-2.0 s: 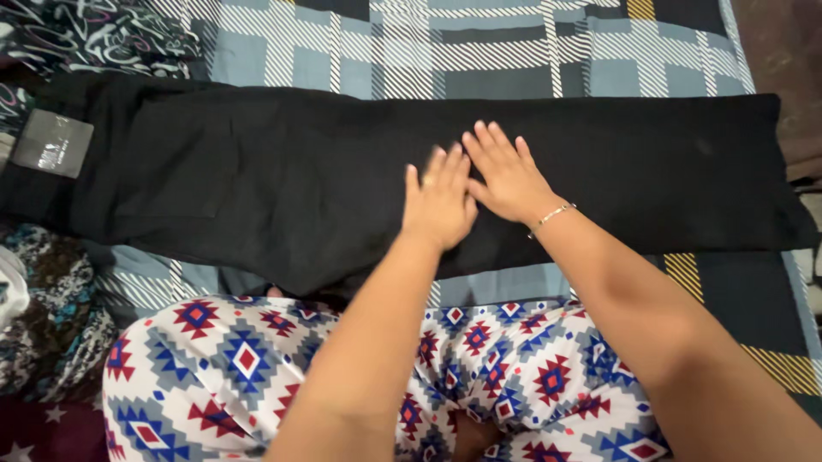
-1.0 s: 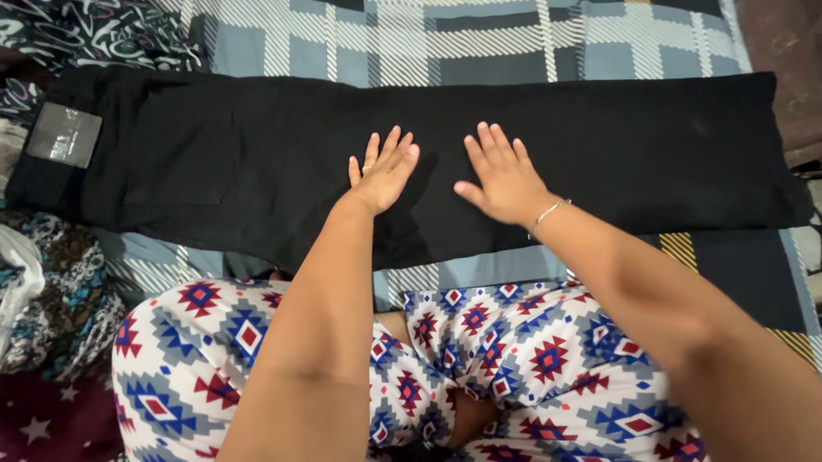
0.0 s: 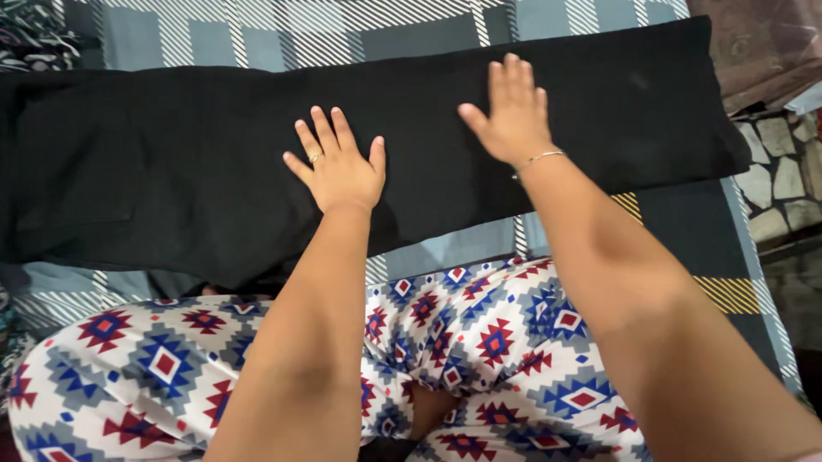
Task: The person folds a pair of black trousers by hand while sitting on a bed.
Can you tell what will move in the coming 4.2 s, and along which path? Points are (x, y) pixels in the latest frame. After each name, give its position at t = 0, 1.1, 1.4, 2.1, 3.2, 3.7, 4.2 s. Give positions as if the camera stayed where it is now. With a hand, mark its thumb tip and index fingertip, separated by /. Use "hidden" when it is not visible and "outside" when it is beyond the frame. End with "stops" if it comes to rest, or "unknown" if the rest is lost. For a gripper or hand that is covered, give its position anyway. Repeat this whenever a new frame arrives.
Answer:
left hand: (381, 142)/(340, 108) (468, 118)/(416, 77) (515, 105)/(463, 60) (626, 112)/(633, 59) (654, 146)/(670, 98) (535, 113)/(524, 60) (389, 141)/(371, 95)
right hand: (462, 110)/(496, 63) (619, 88)/(669, 66) (588, 84)/(629, 54) (758, 98)/(725, 80) (748, 89)/(717, 76) (717, 66)/(694, 65) (483, 114)/(495, 81)

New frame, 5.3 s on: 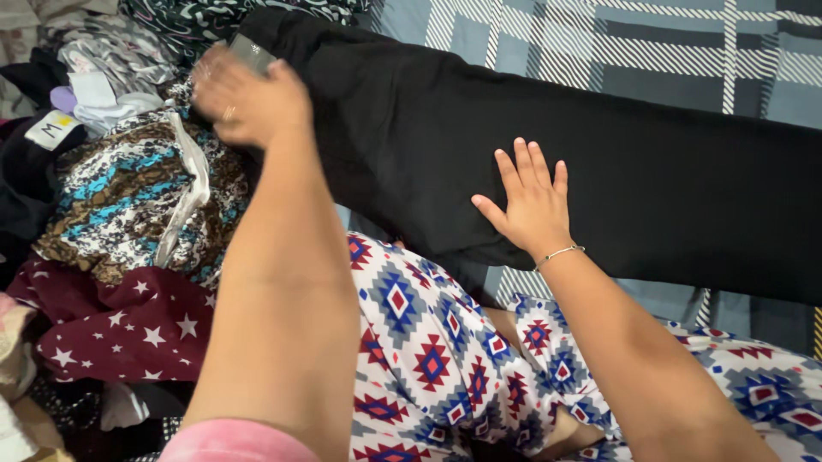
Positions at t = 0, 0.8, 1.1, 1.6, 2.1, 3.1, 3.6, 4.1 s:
left hand: (285, 65)/(219, 44) (254, 58)/(184, 44) (476, 158)/(480, 103) (465, 133)/(463, 96) (461, 135)/(462, 97) (450, 164)/(457, 141) (436, 73)/(422, 89) (432, 77)/(421, 80)

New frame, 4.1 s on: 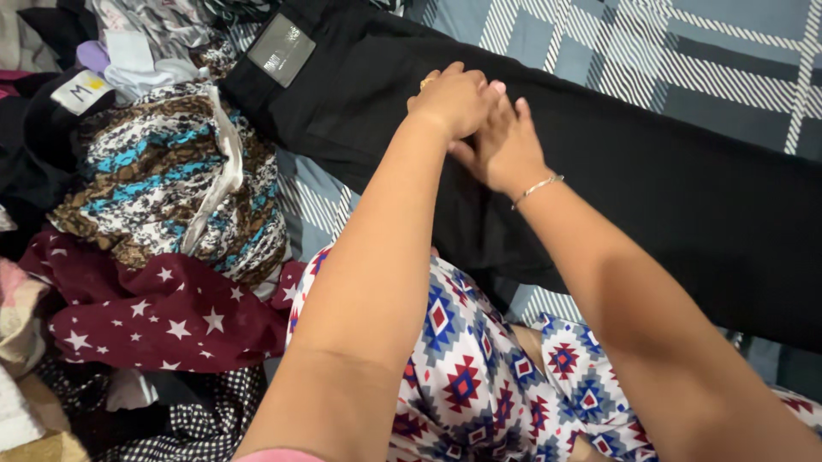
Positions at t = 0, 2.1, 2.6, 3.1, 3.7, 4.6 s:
black trousers: (539, 173) (566, 193) (635, 207) (697, 223) (774, 243) (705, 230)
left hand: (499, 87)/(483, 87) (308, 118)/(279, 148) (481, 48)/(440, 31) (669, 268)/(678, 249) (651, 234)/(614, 179) (582, 149)/(563, 127)

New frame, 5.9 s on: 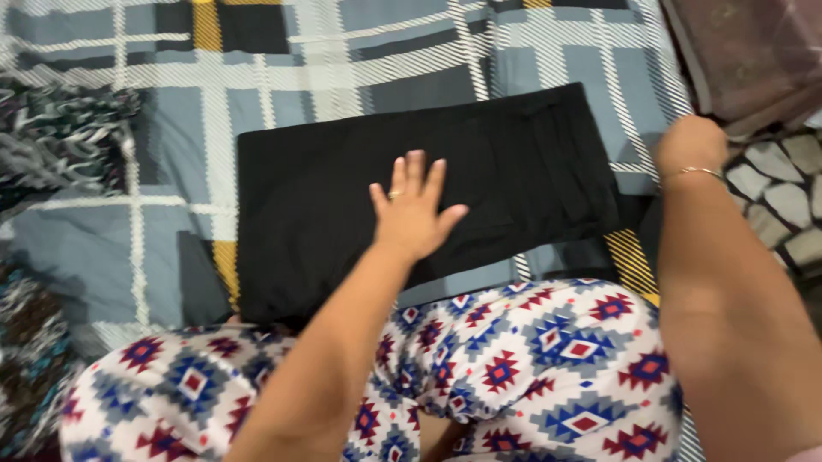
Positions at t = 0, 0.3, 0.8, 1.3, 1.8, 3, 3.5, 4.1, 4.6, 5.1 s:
left hand: (463, 209)/(438, 161) (534, 206)/(517, 156) (413, 201)/(399, 159) (246, 231)/(224, 202) (320, 202)/(324, 185) (323, 207)/(293, 165) (288, 221)/(247, 178) (298, 228)/(259, 178) (297, 187)/(261, 164) (327, 211)/(301, 172)
right hand: (671, 139)/(681, 135) (661, 133)/(674, 128) (609, 92)/(627, 85) (332, 218)/(345, 167) (243, 338)/(229, 299) (351, 195)/(375, 149) (354, 194)/(376, 150) (371, 165)/(405, 120) (287, 293)/(279, 238) (375, 180)/(410, 136)

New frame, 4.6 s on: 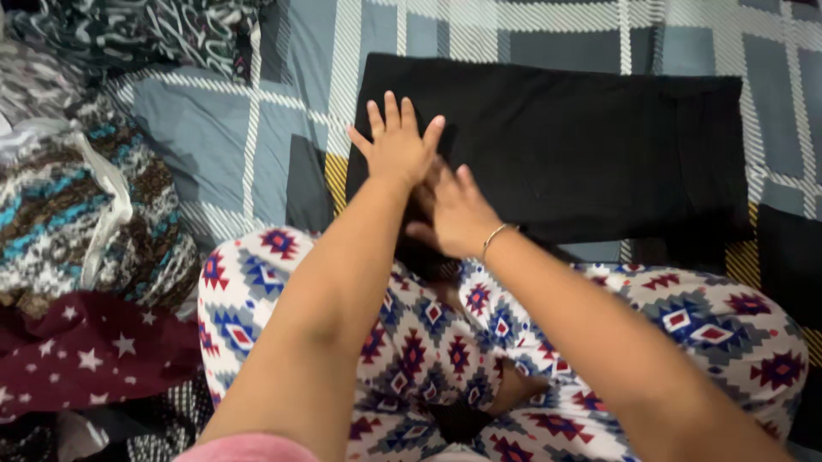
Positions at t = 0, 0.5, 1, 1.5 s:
left hand: (439, 127)/(404, 98) (459, 159)/(440, 115) (482, 171)/(479, 124) (452, 131)/(427, 85)
right hand: (408, 229)/(411, 175) (517, 138)/(563, 100) (485, 147)/(512, 104) (547, 125)/(604, 107)

